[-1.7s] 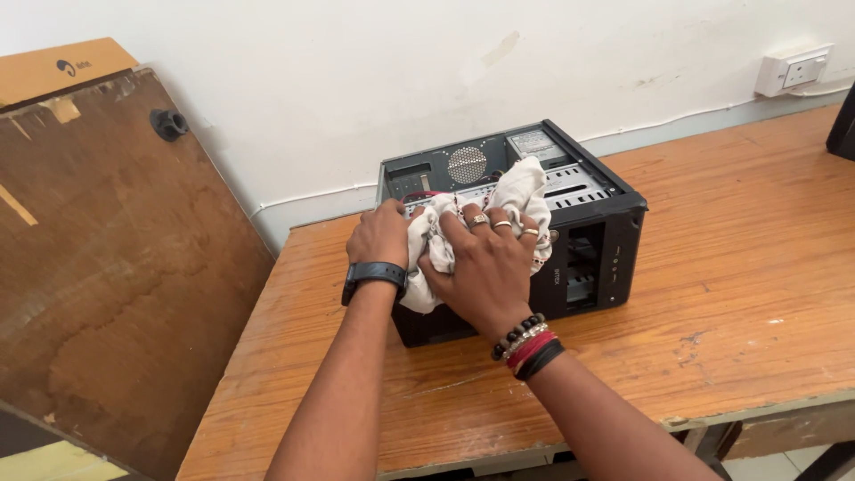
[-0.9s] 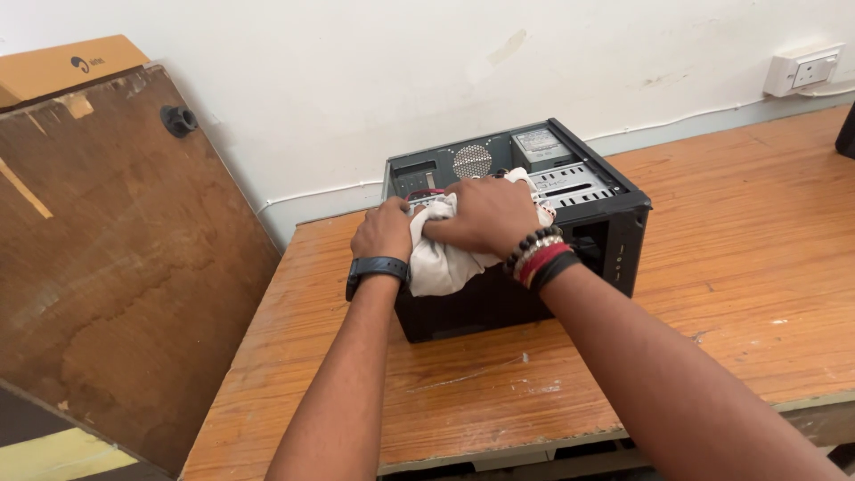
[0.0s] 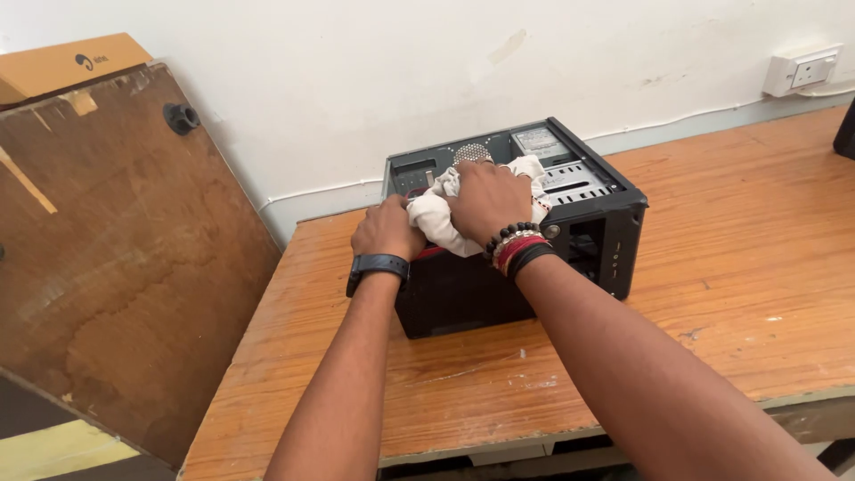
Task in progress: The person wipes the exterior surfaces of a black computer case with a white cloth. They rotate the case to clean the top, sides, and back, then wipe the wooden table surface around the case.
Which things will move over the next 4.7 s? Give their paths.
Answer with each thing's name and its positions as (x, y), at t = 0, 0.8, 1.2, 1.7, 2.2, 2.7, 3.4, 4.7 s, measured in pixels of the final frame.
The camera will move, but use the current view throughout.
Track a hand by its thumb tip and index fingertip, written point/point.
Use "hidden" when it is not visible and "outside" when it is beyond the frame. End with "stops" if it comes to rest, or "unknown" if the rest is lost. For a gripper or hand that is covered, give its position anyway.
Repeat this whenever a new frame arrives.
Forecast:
white cloth: (468, 207) (549, 175) (529, 180) (445, 196) (449, 198) (498, 194) (576, 164) (532, 223)
left hand: (418, 219)/(404, 208) (427, 205)/(405, 203) (420, 203)/(398, 194) (398, 167)/(369, 173) (404, 166)/(378, 179) (413, 170)/(387, 189) (435, 193)/(397, 198) (426, 200)/(407, 191)
right hand: (440, 194)/(460, 182) (554, 166)/(547, 139) (510, 170)/(528, 150) (413, 202)/(404, 192) (431, 208)/(422, 186) (488, 194)/(491, 176) (564, 177)/(586, 146) (502, 272)/(498, 241)

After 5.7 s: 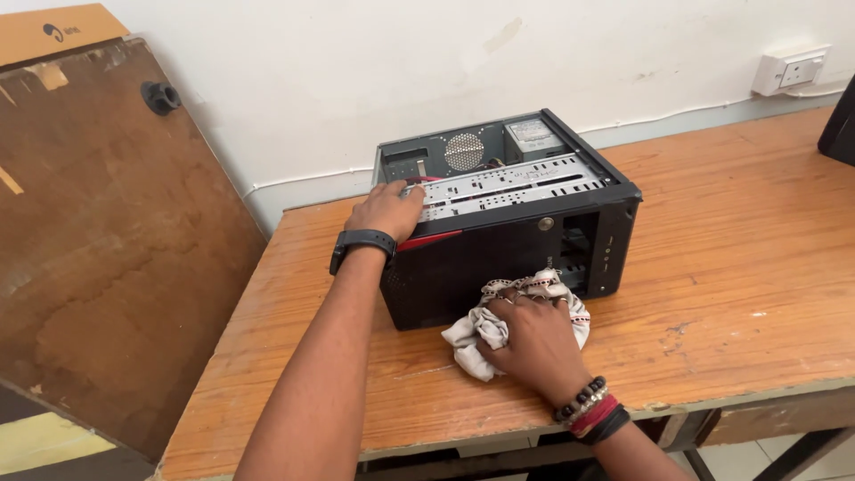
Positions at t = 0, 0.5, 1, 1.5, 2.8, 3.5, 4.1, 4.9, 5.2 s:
white cloth: (508, 321) (502, 289) (496, 321) (515, 311) (622, 276) (610, 293) (726, 264) (648, 287) (597, 245)
right hand: (480, 345)/(488, 311) (493, 320)/(509, 254) (489, 353)/(475, 303) (503, 323)/(529, 278) (620, 295)/(623, 245) (613, 309)/(605, 270) (716, 279)/(760, 255) (624, 301)/(640, 266) (579, 267)/(598, 223)

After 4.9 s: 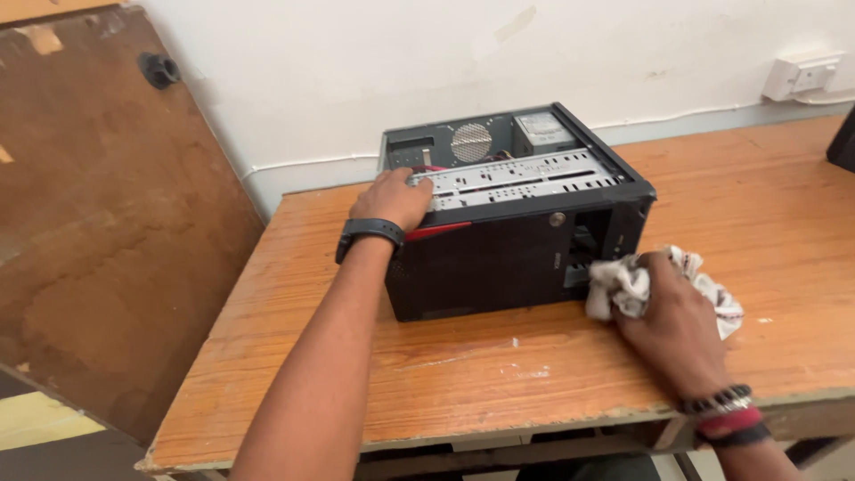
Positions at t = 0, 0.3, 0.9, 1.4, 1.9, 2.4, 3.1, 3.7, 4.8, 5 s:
white cloth: (655, 287) (613, 242) (484, 196) (538, 180) (532, 178) (466, 182) (542, 151) (448, 170) (483, 176) (459, 168)
left hand: (426, 181)/(408, 170) (426, 183)/(408, 170) (413, 174)/(411, 176) (415, 176)/(404, 170) (402, 159)/(405, 175) (397, 153)/(401, 176) (409, 176)/(400, 176) (411, 143)/(385, 155) (493, 190)/(450, 162) (470, 179)/(434, 154)
right hand: (629, 300)/(647, 266) (593, 263)/(615, 219) (429, 231)/(452, 194) (493, 208)/(516, 174) (474, 199)/(511, 198) (419, 203)/(445, 202) (506, 163)/(536, 174) (425, 200)/(443, 195) (547, 154)/(582, 137) (550, 148)/(581, 135)

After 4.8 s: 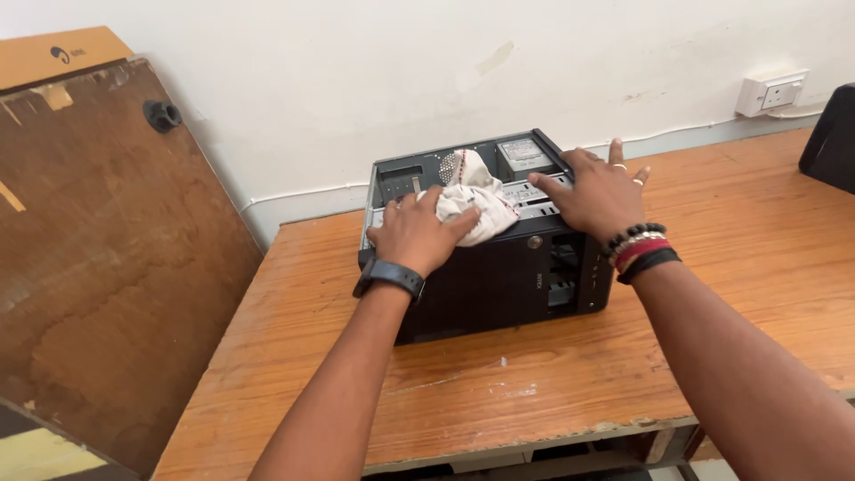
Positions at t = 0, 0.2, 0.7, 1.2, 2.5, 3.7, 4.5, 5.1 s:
white cloth: (470, 200) (448, 193) (419, 190) (418, 198) (400, 183) (340, 184) (335, 206) (359, 253)
black open-sided computer case: (488, 238) (485, 237) (484, 235) (489, 236) (484, 239) (511, 261) (492, 240) (479, 238)
left hand: (480, 213)/(439, 187) (459, 203)/(424, 181) (409, 204)/(381, 179) (409, 220)/(381, 197) (400, 185)/(371, 180) (324, 175)/(325, 205) (320, 239)/(334, 221) (351, 280)/(348, 266)
right hand: (530, 177)/(565, 159) (533, 172)/(563, 157) (536, 176)/(570, 161) (539, 178)/(569, 167) (547, 185)/(569, 171) (596, 235)/(632, 194) (558, 338)/(611, 245) (578, 286)/(594, 239)

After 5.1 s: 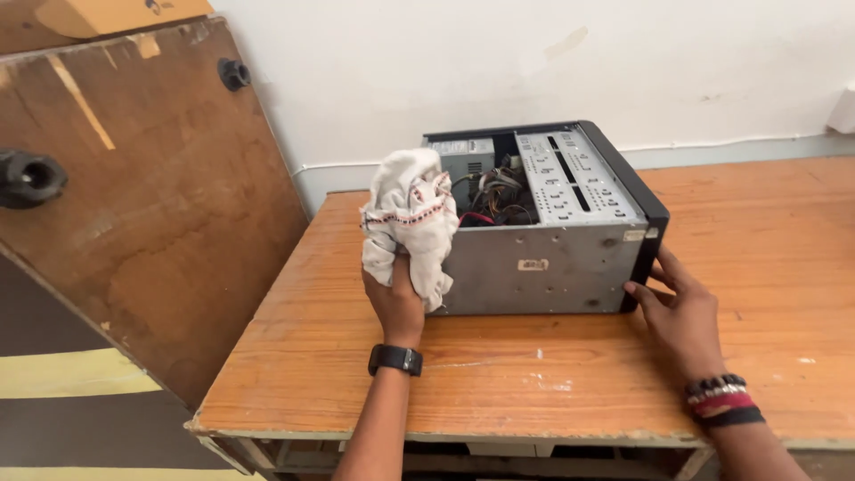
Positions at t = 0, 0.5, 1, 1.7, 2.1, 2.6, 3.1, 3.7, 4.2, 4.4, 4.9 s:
white cloth: (410, 224) (458, 204) (535, 210) (562, 210) (500, 215) (553, 214) (603, 289) (540, 313) (501, 280) (519, 302) (482, 277)
left hand: (400, 251)/(397, 236) (456, 229)/(420, 189) (548, 260)/(537, 218) (584, 226)/(543, 205) (513, 251)/(468, 215) (562, 263)/(528, 209) (558, 310)/(602, 284) (488, 335)/(527, 316) (472, 323)/(481, 264) (502, 339)/(515, 279) (473, 298)/(474, 251)
right hand: (631, 286)/(656, 239) (634, 282)/(671, 244) (631, 280)/(666, 245) (634, 282)/(669, 244) (631, 285)/(663, 247) (631, 283)/(667, 247) (631, 292)/(654, 249) (665, 267)/(660, 247) (655, 264)/(655, 248) stops

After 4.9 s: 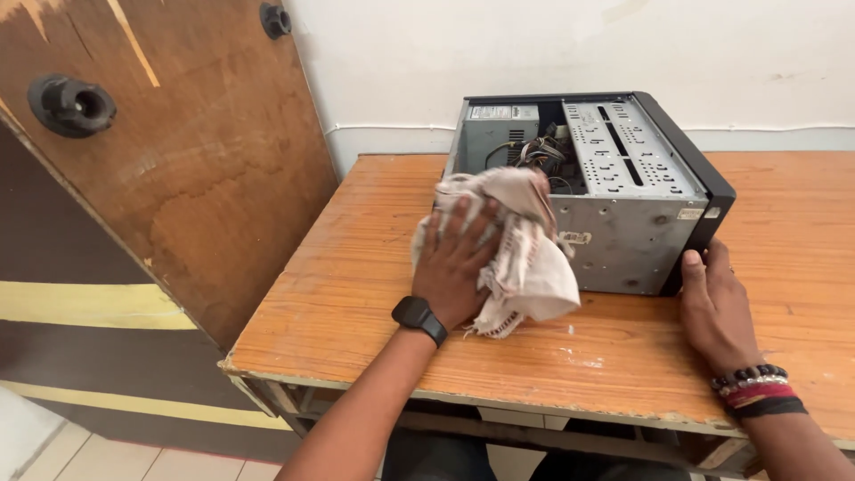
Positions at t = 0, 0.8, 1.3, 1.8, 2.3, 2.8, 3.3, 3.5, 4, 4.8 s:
white cloth: (510, 250) (534, 270) (590, 254) (640, 247) (630, 305) (612, 289) (614, 251) (610, 237) (482, 236) (595, 230)
left hand: (499, 270)/(505, 222) (506, 282)/(534, 240) (564, 276)/(582, 215) (612, 249)/(662, 212) (610, 310)/(639, 291) (568, 310)/(585, 232) (464, 215)/(428, 178) (459, 217)/(434, 181) (477, 225)/(438, 185) (476, 229)/(452, 188)
right hand: (693, 251)/(700, 234) (692, 253)/(702, 238) (689, 255)/(701, 242) (719, 258)/(696, 237) (726, 258)/(696, 239) (594, 336)/(585, 282) (602, 295)/(607, 237) (592, 271)/(601, 213) (473, 242)/(471, 189) (597, 248)/(591, 198)

